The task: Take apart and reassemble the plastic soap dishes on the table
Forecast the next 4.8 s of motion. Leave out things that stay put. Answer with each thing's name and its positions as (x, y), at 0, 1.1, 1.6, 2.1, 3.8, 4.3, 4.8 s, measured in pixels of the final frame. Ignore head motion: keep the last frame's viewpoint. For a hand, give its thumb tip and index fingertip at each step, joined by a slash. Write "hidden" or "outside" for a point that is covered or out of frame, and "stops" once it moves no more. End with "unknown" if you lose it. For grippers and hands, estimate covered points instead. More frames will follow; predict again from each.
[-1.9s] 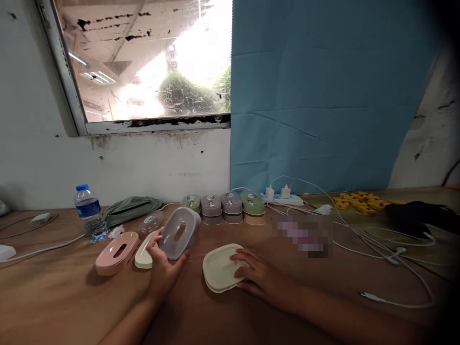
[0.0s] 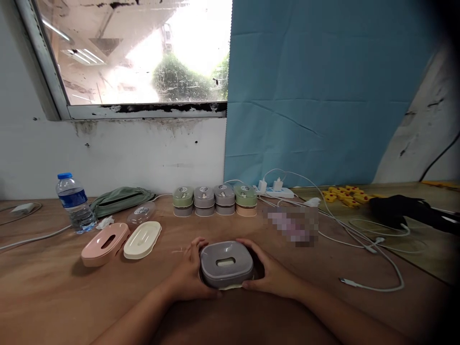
clear lid with sticker: (142, 214) (142, 214) (142, 214) (142, 214) (149, 209) (156, 208) hidden
left hand: (218, 301)/(207, 241) (213, 292)/(204, 243) (178, 242)/(170, 227) (161, 239)/(145, 226) (156, 212)/(139, 207) (162, 213)/(148, 205) unknown
right hand: (246, 287)/(238, 241) (246, 288)/(237, 241) (246, 290)/(238, 244) (247, 294)/(236, 245) (252, 299)/(237, 245) stops

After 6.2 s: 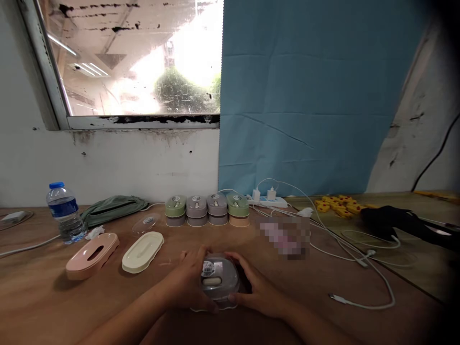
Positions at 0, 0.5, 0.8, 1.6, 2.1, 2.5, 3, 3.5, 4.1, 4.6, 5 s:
cream soap dish base: (143, 252) (143, 252) (143, 252) (143, 252) (143, 252) (143, 247) (144, 244) (139, 259) (124, 288) stops
clear lid with sticker: (147, 224) (147, 224) (147, 224) (147, 224) (147, 224) (147, 224) (147, 224) (147, 224) (147, 224) (145, 221) (132, 247)
left hand: (216, 312)/(212, 255) (212, 314)/(220, 261) (226, 315)/(223, 261) (228, 307)/(223, 267) (225, 287)/(218, 255) (153, 243)/(148, 231) (157, 246)/(146, 229) (144, 267)/(142, 234) (149, 249)/(146, 225) (153, 226)/(135, 215) (128, 260)/(118, 239)
right hand: (232, 301)/(227, 255) (235, 312)/(228, 258) (234, 311)/(226, 257) (233, 313)/(225, 262) (228, 304)/(225, 262) (227, 307)/(226, 262) (229, 314)/(226, 263) (229, 317)/(225, 263) (230, 317)/(227, 261) (231, 320)/(228, 260) (232, 316)/(229, 261)

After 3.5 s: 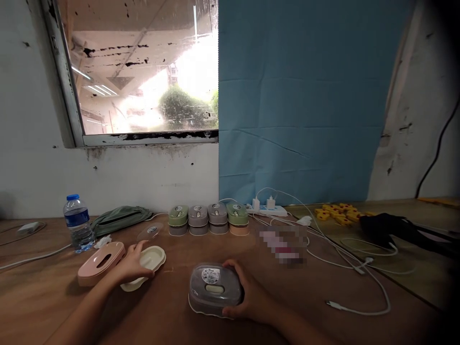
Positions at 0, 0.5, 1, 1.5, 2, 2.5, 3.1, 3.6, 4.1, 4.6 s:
gray slotted soap dish insert: (214, 289) (216, 290) (215, 290) (216, 290) (217, 291) (215, 291) (214, 308) (221, 297) (158, 231) (150, 234)
cream soap dish base: (144, 266) (132, 293) stops
clear lid with sticker: (213, 281) (214, 282) (214, 282) (215, 282) (215, 282) (214, 283) (212, 301) (219, 289) (156, 228) (151, 229)
clear lid with sticker: (150, 233) (150, 233) (149, 231) (139, 254) (130, 287) stops
left hand: (149, 274)/(147, 243) (154, 257)/(151, 234) (157, 235)/(140, 225) (135, 265)/(126, 247) (121, 305)/(113, 275) (116, 300)/(112, 266) outside/(218, 280) (217, 338)/(224, 265) (161, 240)/(150, 220) (158, 233)/(143, 221)
right hand: (228, 320)/(225, 269) (229, 321)/(226, 268) (230, 324)/(227, 267) (230, 320)/(228, 268) (231, 319)/(228, 267) (238, 328)/(225, 271) outside/(222, 280) (243, 338)/(227, 264) (240, 320)/(228, 263) (240, 319)/(226, 270)

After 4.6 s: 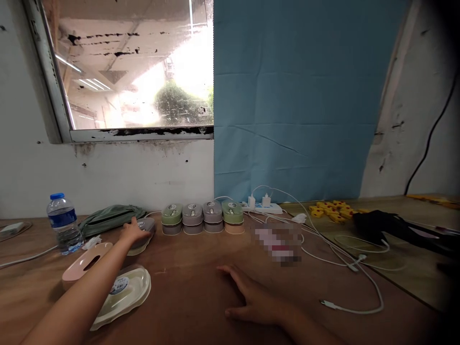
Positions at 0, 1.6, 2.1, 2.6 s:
gray slotted soap dish insert: (142, 234) hidden (153, 223) (156, 223)
clear lid with sticker: (143, 228) hidden (152, 220) (155, 219)

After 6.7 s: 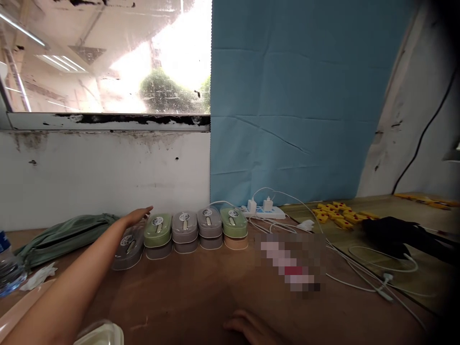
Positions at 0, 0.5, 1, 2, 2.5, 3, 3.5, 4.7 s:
cream soap dish base: (98, 336) (98, 336) (98, 336) (98, 336) (98, 336) (98, 336) outside outside
pink slotted soap dish insert: (22, 311) hidden hidden (17, 326) (13, 322) (22, 320) (32, 314) outside
clear lid with sticker: (96, 332) (96, 332) (96, 332) (96, 332) outside (144, 286) stops
left hand: (157, 209)/(152, 217) (123, 269)/(134, 233) (126, 262)/(131, 229) (40, 321)/(8, 302) (34, 319)/(1, 306) (40, 320)/(12, 303) (47, 315)/(22, 297) outside/(184, 327)

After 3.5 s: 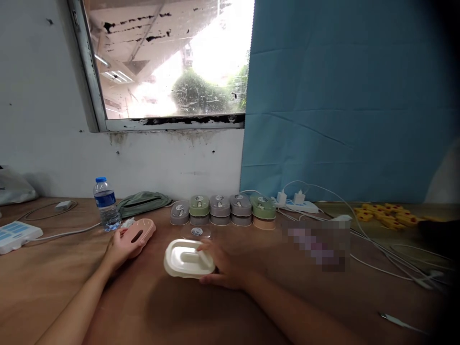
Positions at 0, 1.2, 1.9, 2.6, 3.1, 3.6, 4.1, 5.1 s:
cream soap dish base: (190, 259) (244, 306) (246, 307) (243, 304) (240, 302) (237, 303) (239, 297) (239, 297)
pink slotted soap dish insert: (137, 236) (242, 281) (244, 281) (243, 280) (240, 280) (238, 280) (238, 275) (238, 274)
clear lid with sticker: (196, 234) (196, 234) (196, 234) (196, 234) (198, 235) (204, 239) (236, 264) (237, 268)
left hand: (143, 239)/(128, 228) (232, 313)/(227, 255) (230, 320)/(236, 273) (231, 312)/(253, 289) (205, 252)/(211, 233) (202, 252)/(194, 226) (231, 281)/(219, 242) (231, 302)/(230, 254)
right hand: (203, 286)/(198, 252) (265, 311)/(250, 264) (270, 317)/(255, 277) (269, 315)/(251, 275) (266, 322)/(244, 267) (264, 317)/(244, 263) (261, 293)/(261, 241) (259, 295)/(250, 257)

